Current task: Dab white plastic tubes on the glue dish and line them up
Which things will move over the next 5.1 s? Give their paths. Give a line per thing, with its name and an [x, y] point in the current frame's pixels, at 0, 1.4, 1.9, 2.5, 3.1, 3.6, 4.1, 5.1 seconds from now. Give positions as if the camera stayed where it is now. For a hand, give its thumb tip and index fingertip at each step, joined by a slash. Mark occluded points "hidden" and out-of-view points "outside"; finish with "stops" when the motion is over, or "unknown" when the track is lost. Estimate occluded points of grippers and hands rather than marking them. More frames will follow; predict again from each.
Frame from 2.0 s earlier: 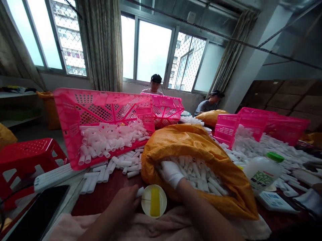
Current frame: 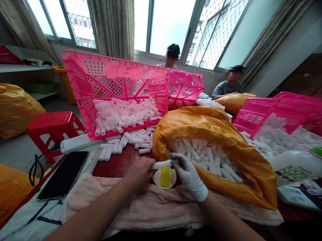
white plastic tube sleeve: hidden [146, 155] [152, 166] [153, 165] [153, 164] [156, 163] [163, 179] hidden
white plastic tube: hidden hidden hidden [168, 168] [163, 181] [169, 161] [170, 176] hidden
white plastic tube sleeve: [144, 151] [144, 151] [144, 151] [144, 151] [144, 151] [144, 151] [144, 151] [148, 162]
left hand: [155, 169]/[154, 167] [140, 155]/[141, 155] [150, 171]/[150, 170] [152, 170]/[149, 166] [153, 169]/[149, 167] [158, 167]/[156, 165] [162, 184]/[159, 181] [141, 155]/[145, 147]
right hand: [174, 162]/[172, 156] [212, 175]/[206, 169] unknown

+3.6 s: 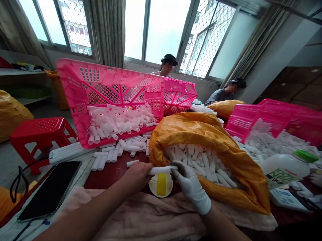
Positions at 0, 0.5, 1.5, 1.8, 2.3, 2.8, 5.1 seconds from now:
white plastic tube sleeve: [152, 171] [160, 188] hidden hidden hidden hidden hidden
white plastic tube: [165, 169] [167, 186] hidden hidden hidden hidden hidden
white plastic tube sleeve: [132, 163] [132, 163] [143, 172] [145, 174] [147, 174] [148, 174] hidden
white plastic tube: hidden hidden hidden hidden [193, 158] [164, 176] hidden
left hand: [154, 175]/[152, 174] [159, 194]/[156, 191] [137, 163]/[141, 154] [143, 177]/[147, 174] [148, 178]/[145, 176] [149, 177]/[146, 175] [140, 169]/[141, 168]
right hand: [171, 168]/[170, 164] [169, 176]/[168, 185] [219, 184]/[214, 179] [200, 169]/[201, 168] [192, 164]/[189, 159] [171, 181]/[165, 174] [250, 223]/[243, 214]

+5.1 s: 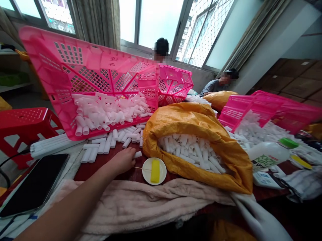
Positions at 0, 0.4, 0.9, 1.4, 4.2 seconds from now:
white plastic tube sleeve: [137, 155] [139, 163] [142, 163] [144, 165] hidden
white plastic tube: hidden hidden [157, 162] [156, 172] hidden
left hand: [134, 159]/[134, 159] [139, 167]/[137, 167] [143, 168]/[140, 166] [143, 167]/[141, 166] [126, 151]/[132, 149]
right hand: [235, 202]/[229, 195] [187, 159]/[188, 158] [163, 165]/[158, 162] [164, 179]/[158, 171] [187, 157]/[188, 154]

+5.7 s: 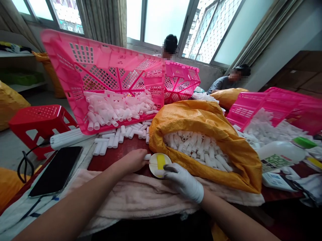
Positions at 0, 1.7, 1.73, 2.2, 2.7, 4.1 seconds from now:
left hand: [149, 161]/[146, 159] [108, 157]/[108, 155] [108, 157]/[108, 155] [147, 159]/[146, 159] [149, 165]/[147, 165] [152, 164]/[149, 163]
right hand: [167, 177]/[162, 176] [246, 198]/[239, 190] [246, 198]/[239, 190] [190, 144]/[187, 140] [167, 157]/[162, 156] [167, 159]/[165, 154]

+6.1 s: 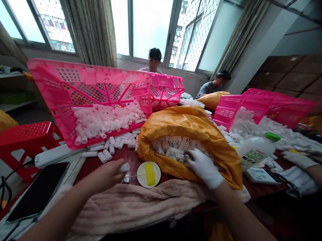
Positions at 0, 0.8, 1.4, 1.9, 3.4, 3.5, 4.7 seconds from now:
white plastic tube: hidden [150, 166] [150, 172] [145, 171] hidden hidden hidden
white plastic tube sleeve: hidden hidden hidden hidden [106, 163] [122, 165] [134, 171]
right hand: [188, 160]/[186, 157] [155, 166]/[150, 166] [157, 173]/[152, 170] [155, 169]/[152, 164] [217, 185]/[214, 181] [187, 156]/[185, 152] [162, 166]/[163, 167]

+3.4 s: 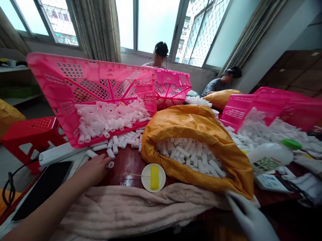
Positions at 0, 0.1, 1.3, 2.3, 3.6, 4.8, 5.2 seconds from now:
white plastic tube sleeve: [110, 164] [125, 167] [138, 173] [138, 171] [142, 173] stops
white plastic tube: hidden hidden [163, 170] [165, 164] [155, 169] [155, 168] [148, 172]
left hand: [108, 166]/[111, 165] [125, 170]/[123, 171] [142, 176]/[139, 178] [141, 174]/[138, 174] [142, 176]/[139, 175] [141, 177]/[140, 176] [146, 178]/[145, 173]
right hand: [226, 194]/[222, 189] [194, 161]/[192, 156] [167, 170]/[168, 170] [170, 166]/[168, 157] [160, 171]/[155, 168] [165, 170]/[162, 166] [156, 173]/[154, 169]

